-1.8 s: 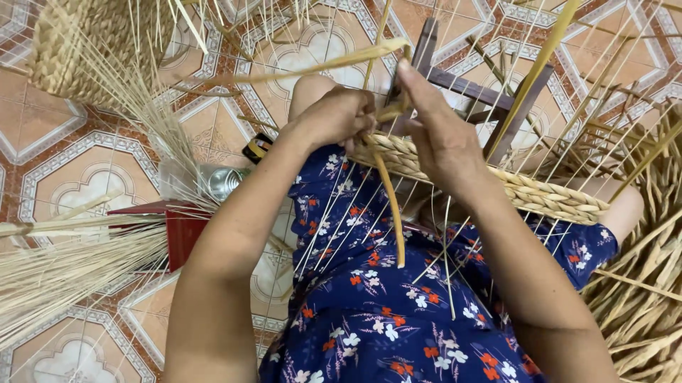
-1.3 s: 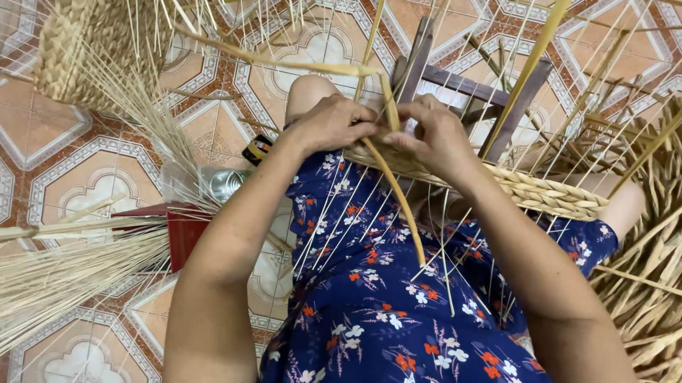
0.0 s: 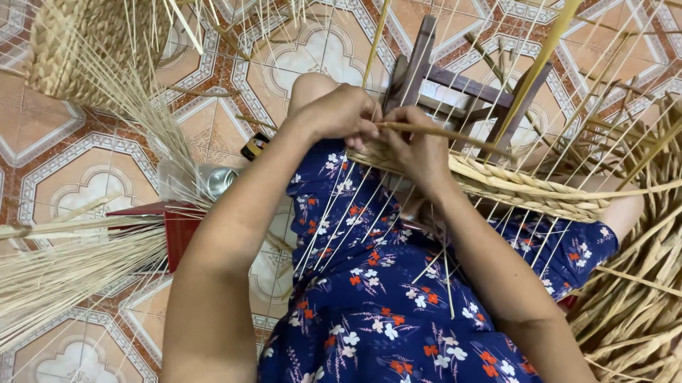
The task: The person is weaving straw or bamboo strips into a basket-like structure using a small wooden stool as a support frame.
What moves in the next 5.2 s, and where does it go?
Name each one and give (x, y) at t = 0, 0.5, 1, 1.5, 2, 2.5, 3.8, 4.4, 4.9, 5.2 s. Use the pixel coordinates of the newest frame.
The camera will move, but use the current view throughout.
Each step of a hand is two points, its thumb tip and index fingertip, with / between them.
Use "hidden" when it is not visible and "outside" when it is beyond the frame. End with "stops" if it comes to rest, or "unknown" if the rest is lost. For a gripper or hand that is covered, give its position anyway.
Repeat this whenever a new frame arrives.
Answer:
short tan straw strand: (442, 133) (426, 106) (414, 148) (414, 146) (416, 146) (422, 149) (429, 179) (428, 186) (453, 189) (439, 141)
long thick tan straw strand: (522, 200) (522, 217) (521, 215) (521, 214) (523, 216) (560, 218) (446, 160) (578, 120) (565, 255) hidden
left hand: (374, 135)/(380, 132) (380, 121)/(383, 117) (386, 116)/(388, 124) (351, 97)/(361, 99) (339, 109)/(335, 105) (292, 97)/(282, 89) (399, 123)/(397, 124) (411, 117)/(408, 130) (394, 108)/(397, 97) (410, 139)/(421, 104)
right hand: (386, 129)/(390, 121) (411, 116)/(407, 121) (419, 149)/(432, 149) (419, 146)/(435, 149) (425, 155)/(443, 156) (460, 175)/(475, 170) (491, 121)/(471, 118) (483, 173)/(492, 159) (477, 201)/(471, 166) (471, 152)/(461, 147)

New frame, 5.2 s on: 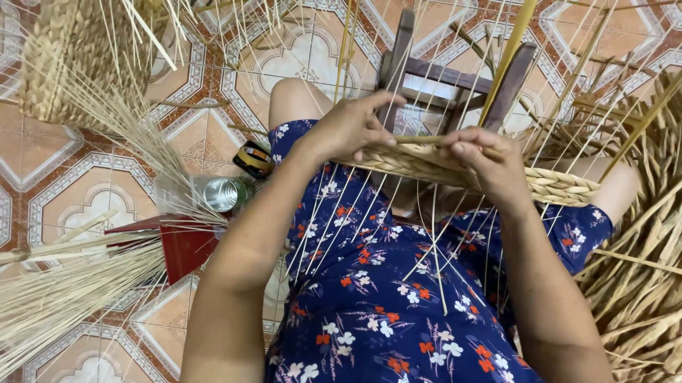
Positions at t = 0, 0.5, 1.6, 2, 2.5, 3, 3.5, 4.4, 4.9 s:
short tan straw strand: (421, 139) hidden hidden (427, 178) (432, 178) (434, 172) (425, 158) (429, 116) (455, 150)
long thick tan straw strand: hidden hidden (435, 133) (514, 106) (363, 79) (524, 172) (528, 200) (544, 241) (455, 189)
left hand: (392, 140)/(400, 104) (389, 129)/(391, 123) (417, 143)/(408, 137) (403, 135)/(403, 134) (409, 139)/(407, 137) (419, 129)/(422, 127) (413, 120)/(405, 109) (419, 130)/(417, 133) (430, 146)/(441, 139)
right hand: (453, 148)/(443, 143) (404, 131)/(408, 131) (449, 146)/(450, 136) (440, 115)/(439, 105) (510, 142)/(505, 110) (502, 160)/(497, 159) (448, 178)/(449, 173) (439, 139)/(436, 133) (462, 160)/(472, 153)

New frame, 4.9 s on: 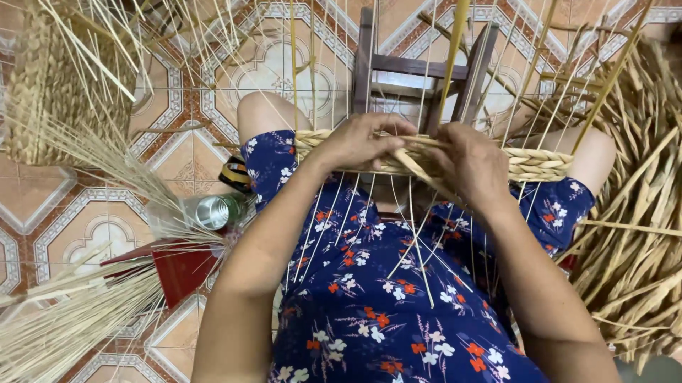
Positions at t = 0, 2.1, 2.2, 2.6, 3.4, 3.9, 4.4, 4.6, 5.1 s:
woven straw panel on a spoked frame: (432, 156) (435, 156) (426, 157) (426, 157) (418, 160) stops
long thick tan straw strand: (432, 179) (464, 211) (462, 222) (462, 222) (443, 212) (439, 209) (399, 166) (417, 154) (472, 215)
long thin tan straw strand: hidden hidden (643, 174) (549, 220) (528, 213) (526, 209) (527, 224) (555, 239) (551, 245)
left hand: (399, 141)/(410, 132) (374, 129)/(378, 112) (425, 173)/(431, 149) (411, 171)/(418, 156) (383, 139)/(380, 128) (378, 156)/(375, 153) (388, 135)/(383, 127) (396, 148)/(397, 143) (385, 136)/(390, 134)

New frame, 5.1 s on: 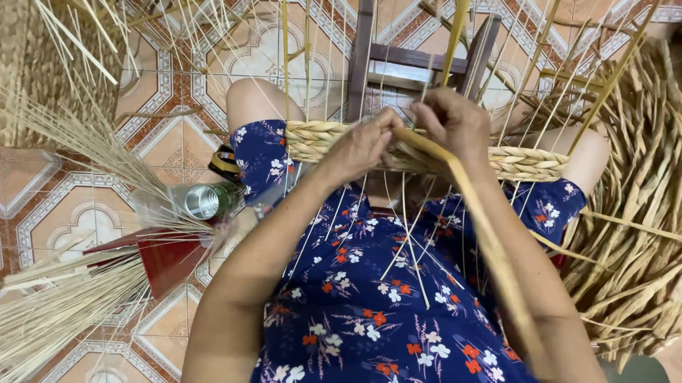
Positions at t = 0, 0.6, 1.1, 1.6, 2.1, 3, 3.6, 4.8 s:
long thick tan straw strand: (476, 213) (455, 143) (451, 151) (432, 143) (440, 156) (454, 181) (478, 214) (555, 161)
long thin tan straw strand: (554, 247) (450, 224) (455, 227) (474, 264) (537, 102) (479, 64) (564, 182) (507, 206)
left hand: (391, 129)/(395, 128) (415, 135)/(422, 132) (396, 110)/(387, 102) (422, 121)/(417, 112) (424, 139)/(419, 136) (414, 111)/(423, 104) (429, 151)/(449, 130) (449, 130)/(448, 130)
right hand: (417, 104)/(421, 104) (475, 152)/(481, 132) (462, 166)/(471, 148) (422, 180)/(439, 143) (458, 141)/(463, 129) (470, 131)/(461, 131) (480, 201)/(470, 198) (484, 135)/(487, 116)

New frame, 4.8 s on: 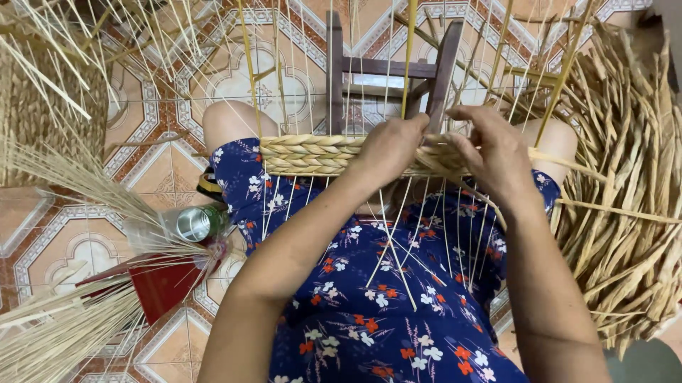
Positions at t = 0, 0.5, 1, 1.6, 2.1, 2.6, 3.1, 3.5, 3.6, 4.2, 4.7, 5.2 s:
long thick tan straw strand: (522, 152) (529, 156) (562, 175) (479, 168) (491, 180) (489, 151) (446, 159) (496, 146) (489, 153) (492, 153) (469, 163) (495, 190)
long thin tan straw strand: (485, 200) (439, 170) (507, 82) (530, 121) (507, 151) (501, 111) (495, 65) (491, 210) (494, 215) (499, 191) (503, 173) (577, 117)
left hand: (420, 132)/(419, 131) (423, 124)/(415, 133) (425, 137)/(418, 136) (427, 138)/(424, 138) (432, 124)/(433, 128) (445, 151)/(444, 134) (434, 126)/(433, 129) (451, 138)/(448, 139) (456, 135)/(451, 138) (461, 151)/(458, 135) (451, 133)/(451, 131) (462, 142)/(462, 141)
right hand: (450, 134)/(451, 115) (450, 175)/(465, 160) (448, 137)/(448, 132) (507, 121)/(491, 108) (497, 162)/(505, 161) (490, 155)/(495, 148) (456, 129)/(453, 125) (485, 151)/(498, 137) (486, 159)/(506, 153) (505, 163)/(507, 157) (474, 123)/(476, 118) (512, 143)/(516, 124)

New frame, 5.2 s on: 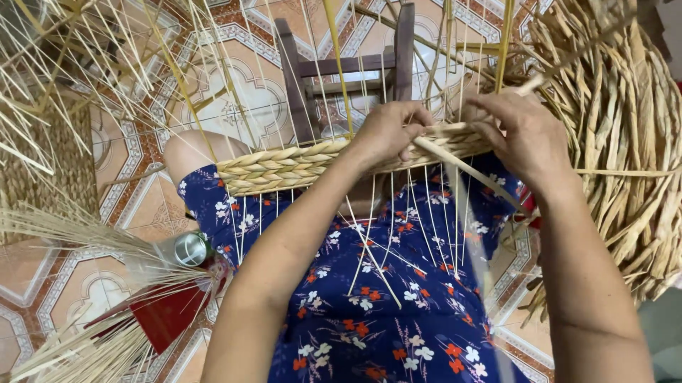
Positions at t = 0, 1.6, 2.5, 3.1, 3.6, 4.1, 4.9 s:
long thick tan straw strand: (469, 171) (474, 164) (442, 150) (451, 160) (428, 152) hidden hidden
long thin tan straw strand: (533, 83) (536, 147) (532, 192) (545, 173) (548, 162) (574, 171) hidden
long pale straw strand: hidden hidden (592, 134) (599, 131) (585, 127) (595, 136) (606, 169)
left hand: (426, 129)/(428, 127) (401, 140)/(408, 128) (411, 159)/(415, 153) (414, 139)/(408, 135) (415, 120)/(408, 122) (429, 132)/(420, 136) (424, 130)/(423, 134)
right hand: (474, 122)/(474, 101) outside (441, 161)/(444, 151) (440, 130)/(441, 126) (422, 137)/(440, 126) (447, 133)/(451, 128) (455, 127)/(437, 103)

